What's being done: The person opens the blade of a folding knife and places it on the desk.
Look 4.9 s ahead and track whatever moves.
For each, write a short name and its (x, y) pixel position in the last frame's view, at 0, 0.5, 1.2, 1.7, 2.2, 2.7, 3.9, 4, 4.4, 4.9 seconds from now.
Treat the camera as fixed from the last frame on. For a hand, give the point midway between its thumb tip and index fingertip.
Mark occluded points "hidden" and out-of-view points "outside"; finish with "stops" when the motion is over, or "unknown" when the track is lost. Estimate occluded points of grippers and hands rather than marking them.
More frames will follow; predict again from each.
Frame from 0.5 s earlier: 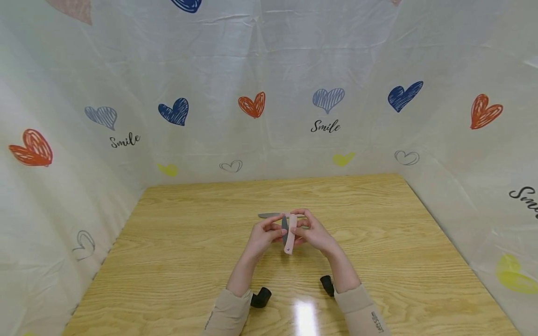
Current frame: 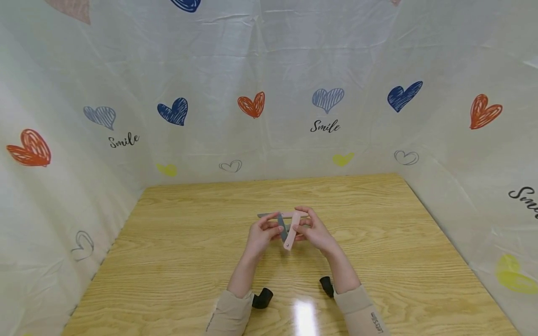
pink-handled folding knife: (291, 236) (291, 233) (291, 224) (290, 221) (289, 220) (288, 218) (290, 224) (290, 228) (291, 235) (291, 242)
left hand: (279, 221) (272, 218) (262, 216) (258, 221) (257, 223) (256, 221) (259, 233) (259, 237) (261, 246) (262, 253)
right hand: (293, 219) (297, 217) (307, 212) (309, 214) (308, 217) (309, 216) (309, 225) (310, 229) (309, 238) (310, 247)

